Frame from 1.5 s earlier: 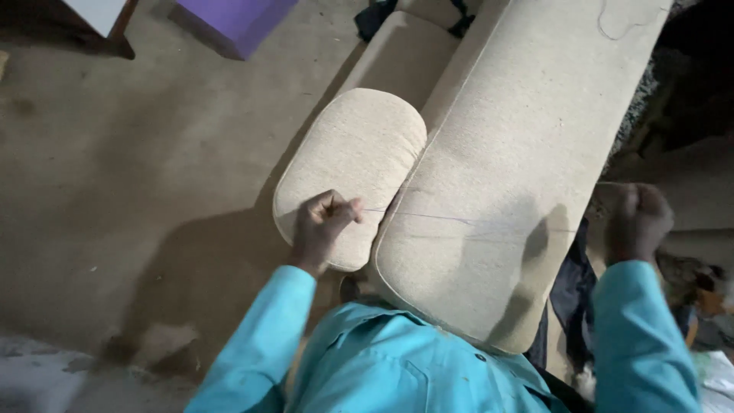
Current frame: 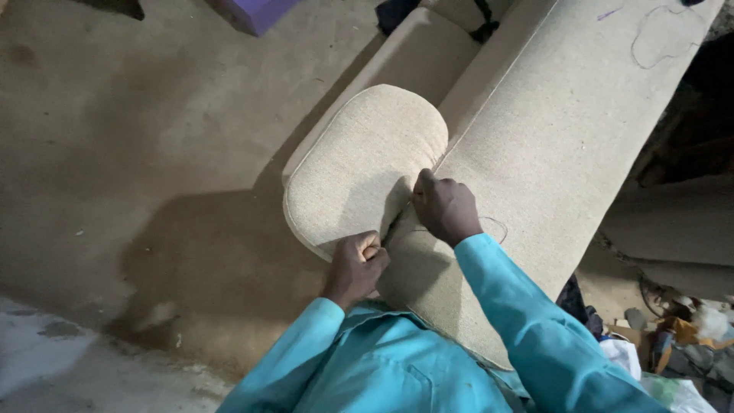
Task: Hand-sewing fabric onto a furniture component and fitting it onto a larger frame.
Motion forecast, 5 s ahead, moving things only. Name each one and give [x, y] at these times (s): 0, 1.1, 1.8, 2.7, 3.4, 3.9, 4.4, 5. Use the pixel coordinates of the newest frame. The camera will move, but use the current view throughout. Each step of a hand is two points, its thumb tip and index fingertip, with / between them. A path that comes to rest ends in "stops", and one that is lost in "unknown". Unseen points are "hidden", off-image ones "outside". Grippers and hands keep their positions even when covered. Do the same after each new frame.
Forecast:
sewing needle: [415, 187] [416, 184] hidden [433, 203] [469, 197] [459, 200] [441, 202] [418, 205]
purple thread: [491, 226] [499, 229] [446, 278] [435, 247] [412, 239] [410, 240] [487, 282] [520, 258]
left hand: [381, 256]/[371, 265] [382, 253]/[371, 259] [380, 240]/[391, 221] [429, 222]/[431, 199] [359, 256]/[335, 259] [390, 301]/[367, 304] [377, 263]/[350, 281] [357, 260]/[339, 271]
right hand: [416, 195]/[423, 193] [418, 196]/[423, 200] [421, 196]/[420, 194] [453, 205]/[431, 210] [468, 204]/[468, 197] [463, 206]/[463, 196] unknown

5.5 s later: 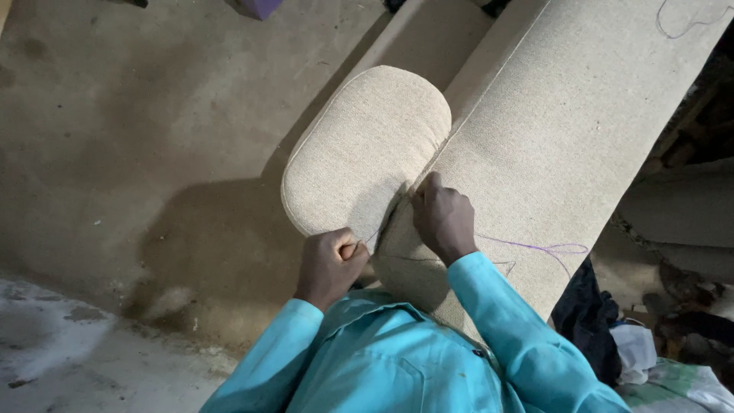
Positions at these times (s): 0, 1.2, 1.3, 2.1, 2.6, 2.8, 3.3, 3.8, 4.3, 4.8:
sewing needle: [414, 193] [409, 191] [409, 195] [405, 238] [642, 199] [569, 196] [406, 196] [406, 193] [393, 206] [379, 222]
purple thread: [528, 247] [531, 244] [537, 243] [471, 224] [479, 232] [471, 231] [493, 233] [489, 231] [436, 246] [486, 227]
left hand: [362, 245]/[343, 260] [388, 263]/[389, 252] [382, 247]/[386, 230] [409, 242]/[405, 238] [376, 222]/[367, 237] [362, 232]/[344, 235] [377, 294]/[366, 304] [392, 298]/[372, 310] [453, 318]/[442, 305] [373, 240]/[380, 224]
right hand: [414, 199]/[425, 198] [413, 194]/[419, 191] [408, 194]/[413, 193] [421, 246]/[415, 239] [648, 202]/[646, 221] [584, 209]/[576, 200] [406, 198]/[412, 189] [407, 194]/[417, 197] [396, 208]/[406, 209] [401, 197]/[405, 195]

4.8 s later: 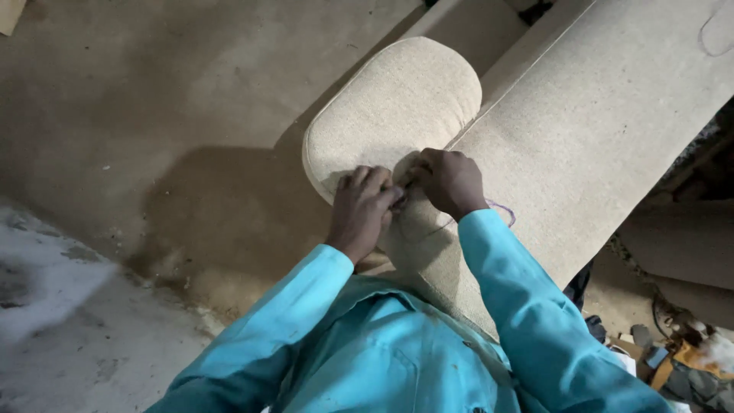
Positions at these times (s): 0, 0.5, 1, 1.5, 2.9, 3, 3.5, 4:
sewing needle: [396, 191] [378, 203] [378, 201] [445, 208] [539, 209] [478, 191] [430, 179] [420, 176]
purple thread: [500, 212] [425, 210] [482, 209] [475, 196] [449, 232] [428, 224] [413, 229] [431, 224]
left hand: [387, 208]/[396, 193] [377, 211]/[371, 208] [376, 202]/[372, 198] [389, 210]/[402, 185] [348, 202]/[329, 195] [340, 229]/[318, 212] [346, 239]/[335, 251] [354, 246]/[342, 255]
right hand: [420, 171]/[424, 171] [432, 208]/[445, 177] [409, 200]/[413, 198] [446, 217]/[442, 209] [547, 217]/[541, 209] [489, 199]/[486, 192] [429, 182]/[439, 180] [421, 182]/[426, 181]

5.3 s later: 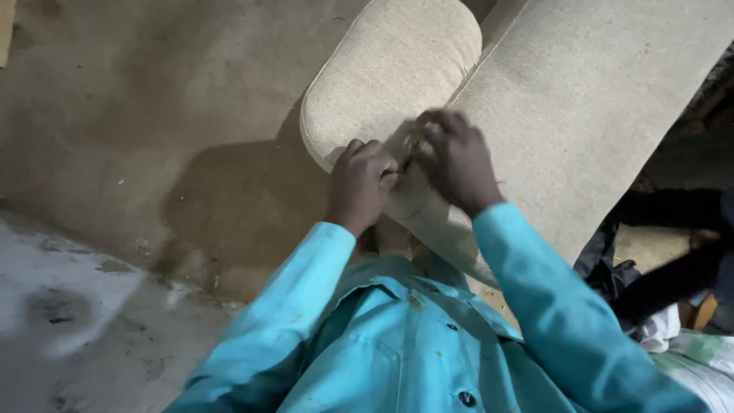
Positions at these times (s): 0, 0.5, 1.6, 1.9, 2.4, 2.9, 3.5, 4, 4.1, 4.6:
sewing needle: hidden [546, 136] [418, 141] [418, 141] hidden hidden hidden [410, 180] [450, 154] [574, 133]
purple thread: hidden [487, 206] [510, 195] [510, 193] [464, 189] [424, 203] [514, 196] [480, 185] [423, 162] [449, 190]
left hand: [392, 176]/[390, 176] [462, 227]/[452, 213] [381, 214]/[365, 223] [396, 227]/[376, 233] [466, 278]/[463, 249] [388, 188]/[394, 174] [394, 181]/[394, 176] [399, 183]/[405, 180] [441, 198]/[443, 188] [367, 193]/[346, 209]
right hand: [413, 147]/[409, 139] [559, 150]/[548, 150] [418, 144]/[425, 138] [422, 149]/[428, 143] [413, 153]/[420, 149] [411, 148]/[423, 140] [419, 146]/[422, 136] [415, 189]/[405, 191] [475, 157]/[454, 163] [588, 154]/[578, 137]

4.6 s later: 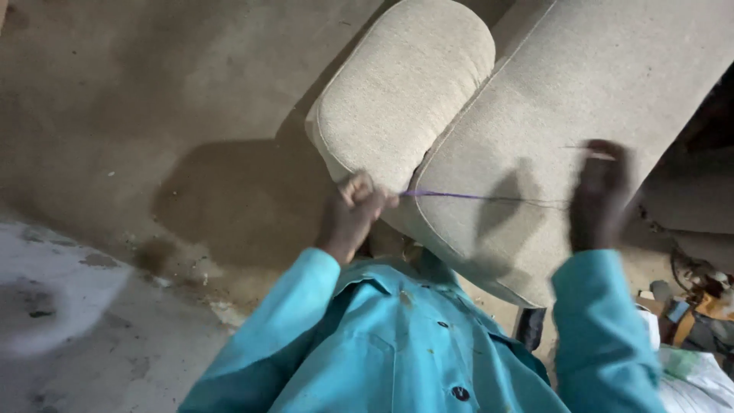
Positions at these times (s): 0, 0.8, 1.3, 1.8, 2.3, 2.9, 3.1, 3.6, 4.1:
sewing needle: [583, 148] [441, 155] [433, 155] hidden hidden hidden hidden [390, 208] hidden
purple thread: [461, 196] [430, 213] [431, 211] [453, 203] [462, 205] [459, 202] [453, 206] [457, 192] [503, 189]
left hand: [382, 194]/[361, 209] [381, 235]/[362, 249] [387, 246]/[367, 254] [425, 261]/[407, 267] [435, 199]/[441, 196] [399, 193]/[401, 185] [398, 193]/[402, 186] [395, 216]/[397, 209] [404, 181]/[392, 196]
right hand: [595, 169]/[587, 152] [432, 160]/[442, 156] [432, 158]/[437, 162] [417, 158]/[426, 151] [428, 152]/[435, 147] [428, 144]/[432, 141] [424, 151]/[427, 152] [405, 211]/[406, 212] outside/[717, 155]

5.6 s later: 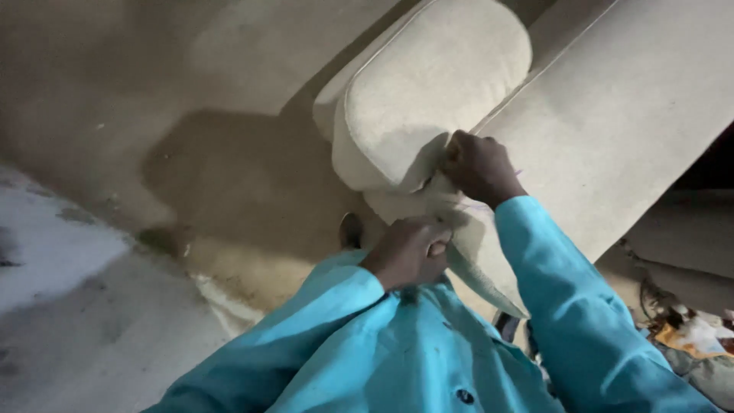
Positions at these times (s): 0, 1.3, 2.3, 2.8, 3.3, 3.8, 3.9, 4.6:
sewing needle: hidden hidden [556, 161] [451, 164] [441, 166] [445, 163] [444, 160] hidden
purple thread: [468, 206] [449, 203] [477, 191] [434, 212] [429, 214] [439, 212] stops
left hand: [444, 250]/[431, 252] [423, 190]/[417, 183] [399, 202]/[387, 186] [402, 244]/[388, 252] [412, 231]/[394, 240] [415, 190]/[403, 201] [413, 194]/[403, 204] [405, 195]/[406, 193]
right hand: [449, 159]/[455, 155] [448, 152]/[454, 140] [566, 170]/[565, 160] [449, 167]/[453, 165] [444, 170]/[448, 166] [446, 166]/[451, 158] [443, 164]/[450, 157] [438, 168]/[442, 167]

